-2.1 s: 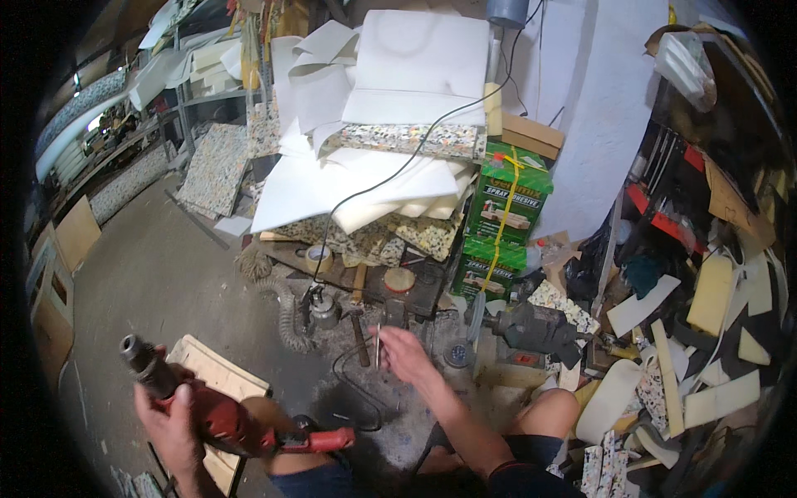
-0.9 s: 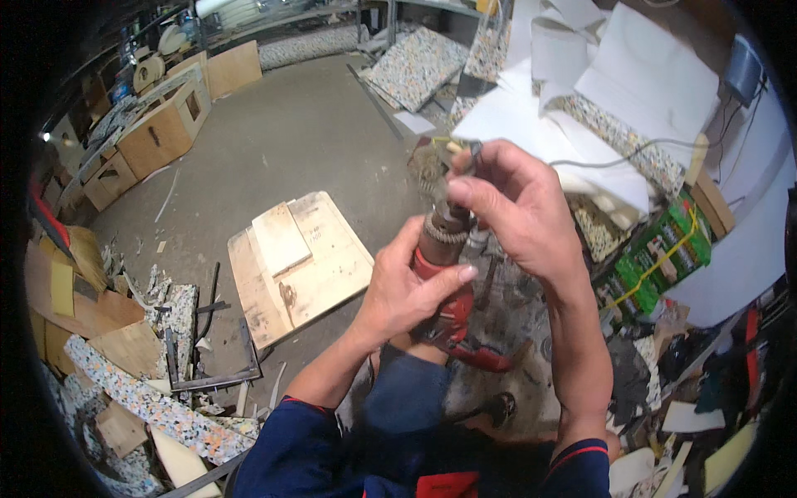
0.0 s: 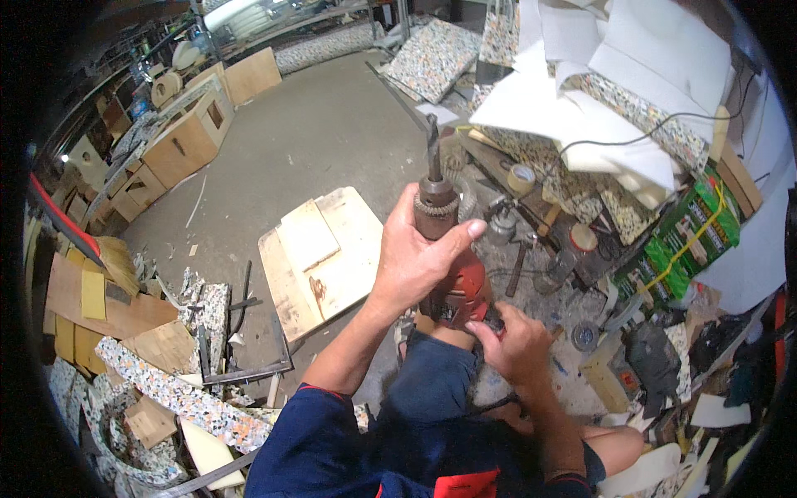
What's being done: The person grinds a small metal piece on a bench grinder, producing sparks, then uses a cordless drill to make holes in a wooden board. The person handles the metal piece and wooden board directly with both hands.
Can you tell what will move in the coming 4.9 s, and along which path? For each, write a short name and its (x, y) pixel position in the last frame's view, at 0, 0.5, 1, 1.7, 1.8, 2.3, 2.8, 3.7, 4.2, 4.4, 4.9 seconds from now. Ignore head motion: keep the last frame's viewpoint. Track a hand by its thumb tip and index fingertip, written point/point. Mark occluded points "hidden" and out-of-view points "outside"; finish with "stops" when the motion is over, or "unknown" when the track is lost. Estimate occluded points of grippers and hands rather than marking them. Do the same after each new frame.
steel drill bit: (433, 146) (454, 160) (450, 153) (435, 158) (446, 151) (441, 146) (431, 146) (419, 142) (409, 141) stops
left hand: (480, 224)/(449, 200) (501, 230)/(464, 202) (503, 229)/(460, 209) (483, 220)/(460, 215) (492, 226)/(460, 206) (498, 222)/(444, 188) (489, 215)/(444, 203) (482, 220)/(437, 198) (474, 215)/(431, 203) (473, 216)/(434, 197) (458, 219)/(438, 219)
right hand: (470, 326)/(497, 310) (491, 337)/(504, 298) (496, 328)/(498, 298) (499, 326)/(498, 297) (490, 333)/(499, 297) (488, 335)/(498, 298) (492, 333)/(500, 294) (493, 330)/(494, 299) (491, 328)/(492, 295) stops

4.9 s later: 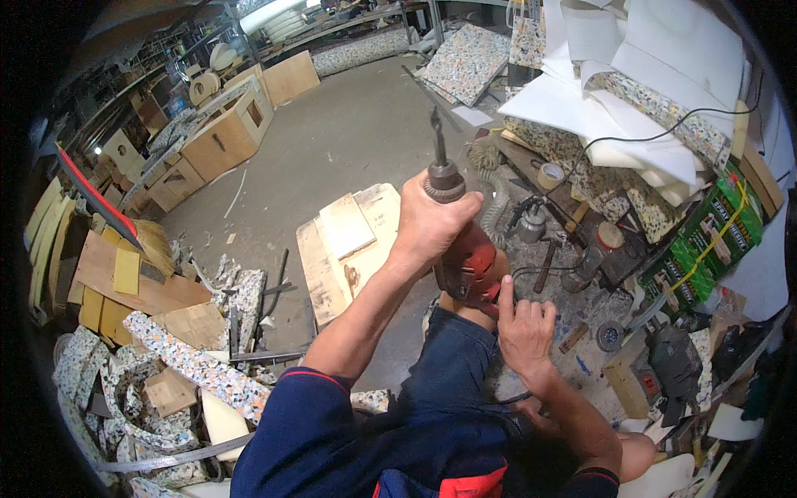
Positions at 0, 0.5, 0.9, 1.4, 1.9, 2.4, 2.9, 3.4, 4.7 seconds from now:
red electric drill: (466, 254) (472, 251) (472, 249) (469, 250) (490, 252) (500, 294) (487, 270) (481, 278) (377, 308)
steel drill bit: (438, 136) (458, 124) (460, 124) (438, 132) (496, 118) (468, 217) (452, 226) (445, 236) (351, 260)
layered plywood panel with raised block: (352, 249) (352, 249) (352, 249) (352, 249) (352, 249) (352, 249) (352, 249) (352, 249) (362, 264)
left hand: (478, 198)/(460, 198) (492, 203)/(461, 169) (504, 187)/(470, 164) (486, 185)/(464, 187) (495, 255)/(490, 195) (483, 256)/(499, 257) (479, 235)/(482, 249) (473, 242)/(473, 260) (356, 280)/(367, 305)
right hand: (511, 307)/(508, 280) (507, 320)/(513, 278) (513, 312)/(515, 277) (513, 310)/(514, 281) (518, 332)/(541, 280) (537, 357)/(541, 303) (498, 321)/(522, 277) (504, 338)/(520, 274) (420, 235)/(425, 244)

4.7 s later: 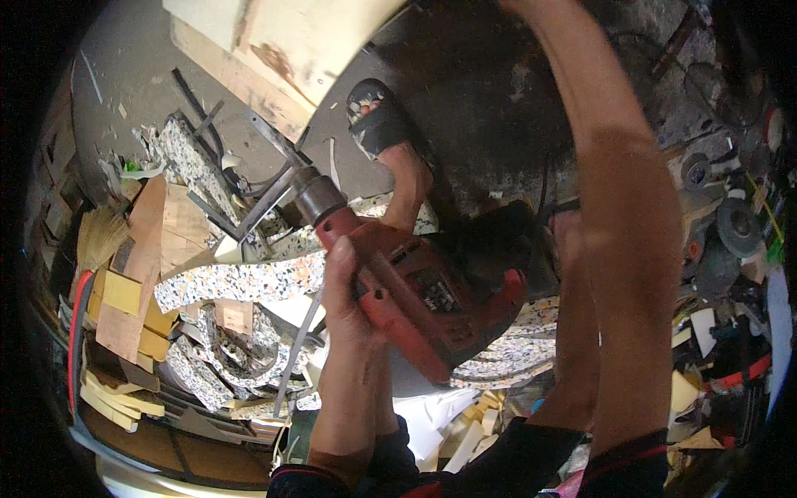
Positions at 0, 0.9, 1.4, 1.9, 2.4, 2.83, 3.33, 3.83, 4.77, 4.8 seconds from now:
red electric drill: (405, 293) (388, 277) (344, 251) (353, 246) (357, 252) (359, 251) (351, 248) (345, 238) (326, 212) (329, 211)
steel drill bit: (274, 138) (284, 141) (253, 134) (255, 120) (254, 118) (252, 119) (248, 115) (241, 101) (256, 68) (260, 67)
layered plywood panel with raised block: (299, 25) (310, 2) (306, 13) (306, 4) (312, 4) (312, 14) (317, 9) (312, 9) (339, 19) (335, 19)
left hand: (328, 240)/(370, 222) (335, 232)/(369, 217) (296, 214)/(334, 200) (305, 198)/(339, 194) (299, 206)/(336, 191) (299, 202)/(334, 187) (294, 202)/(328, 188) (286, 189)/(321, 181) (305, 151)/(325, 145) (314, 144)/(332, 141)
right hand: outside outside outside outside outside outside outside/(465, 7) (462, 28)/(454, 35) (511, 12)/(498, 19) (513, 12)/(502, 19)

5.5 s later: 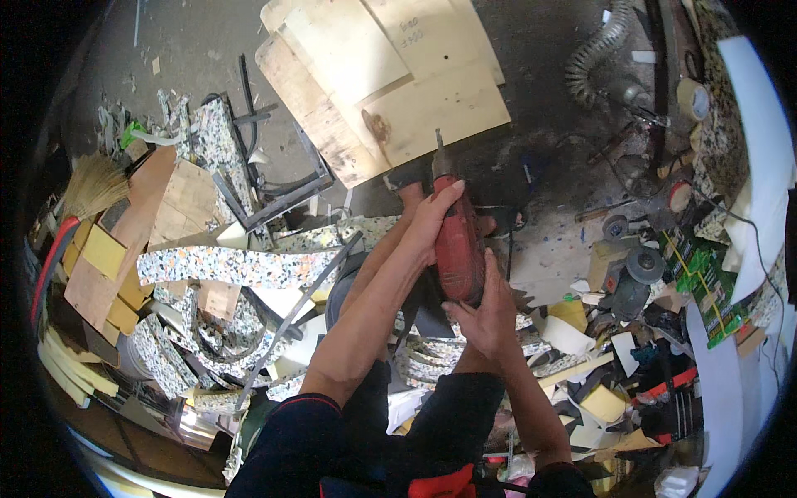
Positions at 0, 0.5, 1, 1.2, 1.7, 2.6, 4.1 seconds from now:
red electric drill: (457, 237) (485, 233) (478, 189) (478, 186) (488, 180) (490, 179) (485, 154)
steel drill bit: (438, 138) (484, 140) (470, 111) (468, 109) (473, 106) (474, 106) (470, 94)
left hand: (459, 184)/(466, 197) (480, 167)/(490, 188) (462, 131)/(482, 147) (461, 131)/(482, 144) (471, 127)/(491, 140) (468, 127)/(488, 139) (471, 111)/(492, 125)
right hand: (455, 304)/(493, 248) (488, 296)/(526, 244) (479, 248)/(511, 202) (482, 241)/(511, 193) (492, 233)/(522, 187) (498, 232)/(522, 184) (489, 198)/(516, 149)

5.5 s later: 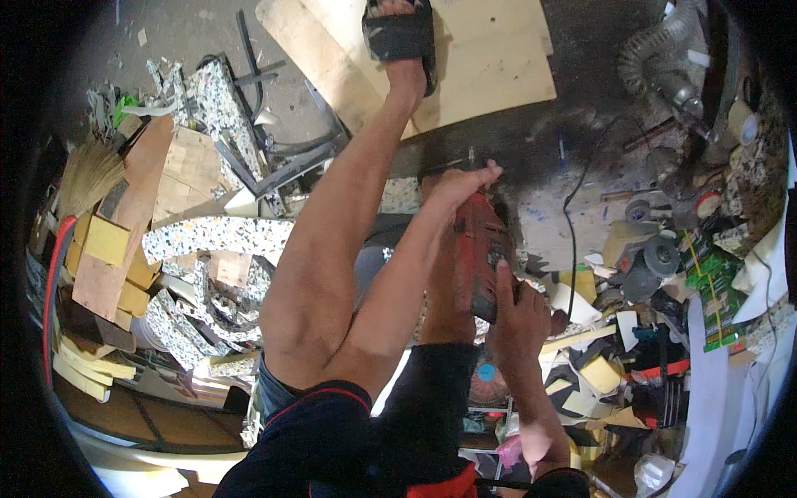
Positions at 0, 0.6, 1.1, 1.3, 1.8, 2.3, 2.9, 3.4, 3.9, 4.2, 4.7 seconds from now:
red electric drill: (481, 249) (443, 206) (444, 201) (446, 201) (445, 201) (441, 194) (444, 190) (446, 192) (445, 175) (446, 190) (540, 281)
steel drill bit: (472, 157) (432, 130) (434, 128) (435, 128) (433, 127) (430, 124) (431, 126) (433, 126) hidden hidden hidden
left hand: (496, 168)/(489, 179) (428, 151)/(449, 161) (432, 145)/(451, 156) (433, 144)/(453, 155) (431, 140)/(451, 153) (434, 146)/(451, 153) (436, 141)/(452, 149) (438, 145)/(451, 154) (442, 136)/(453, 146) (438, 129)/(449, 139) (531, 155)/(540, 175)
right hand: (504, 311)/(507, 263) (445, 265)/(466, 211) (441, 252)/(466, 204) (443, 251)/(469, 204) (443, 248)/(470, 200) (444, 238)/(468, 189) (445, 236)/(469, 185) (446, 235)/(472, 187) (447, 214)/(469, 170) (465, 238)/(466, 182) (567, 359)/(577, 300)

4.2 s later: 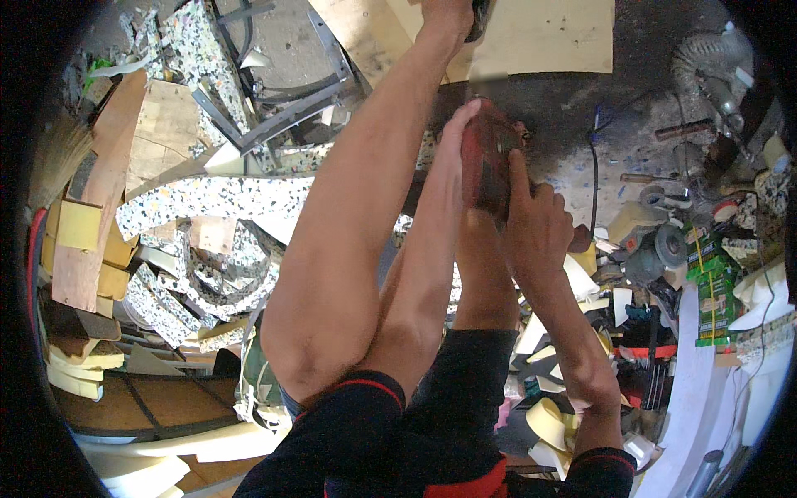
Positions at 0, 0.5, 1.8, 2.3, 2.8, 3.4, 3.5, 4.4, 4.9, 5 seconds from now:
red electric drill: (491, 159) (610, 293) (702, 182) (750, 198) (685, 172) (653, 148) (639, 144) (495, 56) (485, 45) (479, 44)
steel drill bit: hidden hidden (613, 41) (651, 26) (591, 40) (552, 36) (530, 32) (402, 20) (397, 19) (393, 19)
layered plywood panel with raised block: (479, 21) (479, 21) outside (399, 15) outside outside outside outside stops
left hand: (488, 85)/(494, 98) (636, 155)/(627, 173) (416, 80)/(428, 77) (471, 131)/(481, 119) (466, 82)/(475, 76) (467, 76)/(482, 75) (466, 83)/(475, 82) (442, 19)/(472, 10) (435, 18)/(465, 6) (431, 17)/(461, 4)
right hand: (508, 218)/(519, 155) (610, 367)/(644, 320) (674, 288)/(716, 248) (704, 320)/(756, 273) (657, 291)/(691, 259) (637, 278)/(678, 230) (632, 276)/(669, 222) (513, 135)/(469, 33) (517, 110)/(461, 20) (499, 110)/(451, 21)

